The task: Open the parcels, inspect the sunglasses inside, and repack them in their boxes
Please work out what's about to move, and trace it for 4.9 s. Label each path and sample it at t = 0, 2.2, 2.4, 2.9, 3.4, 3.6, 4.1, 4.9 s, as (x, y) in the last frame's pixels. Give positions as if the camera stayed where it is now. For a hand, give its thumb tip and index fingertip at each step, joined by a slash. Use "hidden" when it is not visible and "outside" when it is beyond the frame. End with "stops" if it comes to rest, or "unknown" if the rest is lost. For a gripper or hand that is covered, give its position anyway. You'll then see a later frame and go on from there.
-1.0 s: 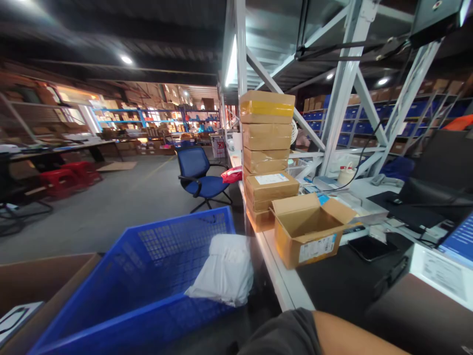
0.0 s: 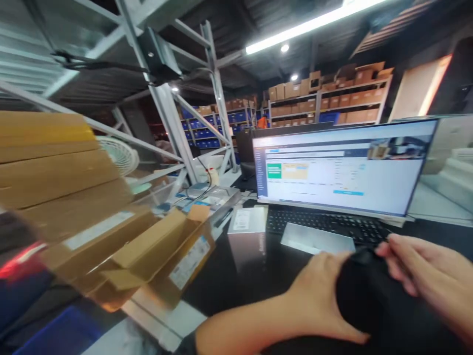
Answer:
gray drawstring pouch: hidden (361, 268) (343, 257) (329, 253) (319, 252) (317, 242) (314, 246) (308, 248)
right hand: (396, 237)/(379, 242) (365, 245)/(362, 258) (363, 252)/(352, 248) (352, 265)/(348, 248) (334, 251)/(330, 235) (334, 251)/(321, 240) (335, 257)/(318, 248) (340, 265)/(328, 268)

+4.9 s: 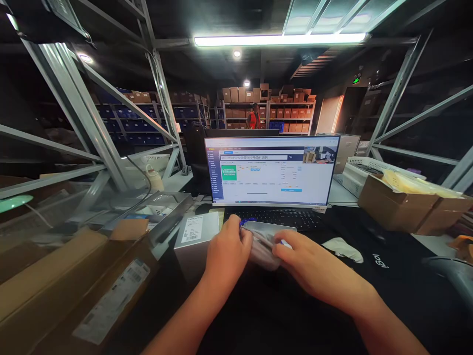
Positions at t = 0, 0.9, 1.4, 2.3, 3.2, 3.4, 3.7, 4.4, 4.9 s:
gray drawstring pouch: (262, 247) (278, 246) (280, 245) (280, 248) (276, 222) (282, 228) (287, 271) (283, 273) (283, 273)
clear-lens glasses: hidden hidden (282, 245) hidden (321, 211) (336, 198) (334, 194) (276, 214) (270, 210)
left hand: (239, 230)/(242, 231) (283, 256)/(265, 221) (285, 258)/(277, 234) (280, 258)/(268, 220) (246, 216)/(246, 213) (256, 223)/(256, 218) (256, 254)/(264, 237) (263, 228)/(259, 230) (248, 214)/(249, 224)
right hand: (287, 256)/(278, 261) (291, 235)/(290, 239) (302, 241)/(296, 243) (298, 238)/(292, 245) (348, 210)/(343, 210) (392, 199)/(387, 200) (373, 205)/(375, 206) (308, 218)/(305, 219) (298, 215)/(294, 222)

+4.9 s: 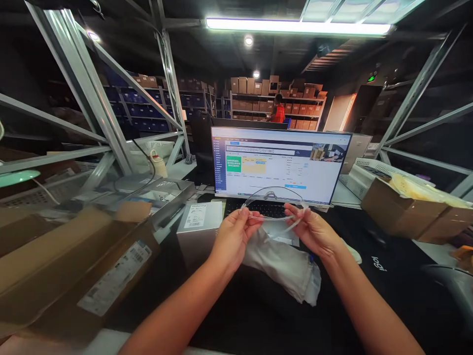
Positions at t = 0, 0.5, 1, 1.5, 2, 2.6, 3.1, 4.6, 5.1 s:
clear-lens glasses: (274, 203) (292, 201) (273, 201) (263, 190) (266, 194) (270, 218) (264, 220) (280, 234) (281, 231)
white cleaning cloth: (354, 254) (354, 254) (354, 254) (343, 246) (339, 248) (307, 218) (278, 231) (293, 255) (305, 230)
left hand: (253, 205)/(252, 216) (268, 221)/(264, 221) (259, 213)/(260, 211) (253, 208)/(247, 201) (262, 222)/(254, 205) (262, 239)/(267, 210) (260, 235)/(261, 207) (263, 247)/(281, 219) (266, 244)/(280, 218)
right hand: (303, 211)/(298, 217) (333, 218)/(327, 232) (273, 254)/(280, 262) (330, 234)/(332, 232) (321, 231)/(325, 232) (327, 201)/(320, 204) (290, 239)/(286, 246) (284, 245)/(306, 245) (308, 217)/(316, 227)

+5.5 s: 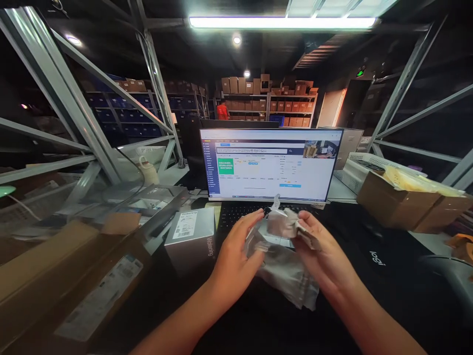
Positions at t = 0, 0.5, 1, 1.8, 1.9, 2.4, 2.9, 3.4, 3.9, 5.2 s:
clear-lens glasses: (271, 230) (271, 242) (279, 252) (277, 248) (278, 249) (263, 236) (267, 238) (269, 240) (265, 246) (269, 227)
white cleaning cloth: (292, 225) (276, 249) (278, 260) (277, 254) (279, 254) (312, 228) (273, 242) (276, 245) (271, 247) (271, 250)
left hand: (256, 246)/(263, 215) (257, 259)/(272, 216) (260, 272)/(282, 226) (258, 264)/(283, 225) (259, 265)/(285, 227) (252, 254)/(268, 216) (259, 258)/(276, 228) (260, 257)/(278, 229) (253, 263)/(278, 245) (266, 255)/(266, 227)
right hand: (301, 220)/(301, 216) (270, 258)/(273, 242) (274, 264)/(283, 248) (272, 250)/(277, 236) (272, 246)/(274, 235) (313, 222)/(314, 217) (277, 264)/(262, 263) (270, 269)/(255, 261) (288, 247)/(272, 239) (263, 255)/(287, 268)

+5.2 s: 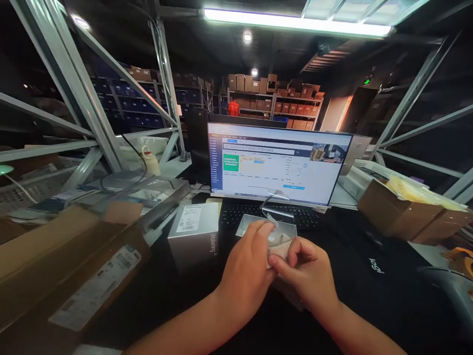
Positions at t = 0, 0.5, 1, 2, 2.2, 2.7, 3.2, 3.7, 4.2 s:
clear-lens glasses: (276, 227) (285, 233) (287, 233) (293, 228) (291, 226) (289, 231) (278, 235) (284, 233) (283, 234)
white cleaning cloth: (279, 250) (295, 249) (289, 231) (311, 243) (320, 228) (327, 214) (294, 216) (323, 229) (289, 245)
left hand: (271, 255)/(274, 227) (267, 260)/(288, 240) (269, 251)/(278, 231) (279, 253)/(285, 249) (275, 247)/(280, 247) (272, 250)/(275, 254) (277, 249)/(279, 247) (278, 252)/(278, 249) (282, 254)/(276, 249)
right hand: (270, 255)/(294, 270) (298, 245)/(321, 246) (300, 231)/(320, 240) (317, 230)/(314, 232) (324, 216)/(320, 221) (337, 226)/(334, 218) (292, 249)/(279, 236) (322, 218)/(327, 216) (301, 247)/(286, 239)

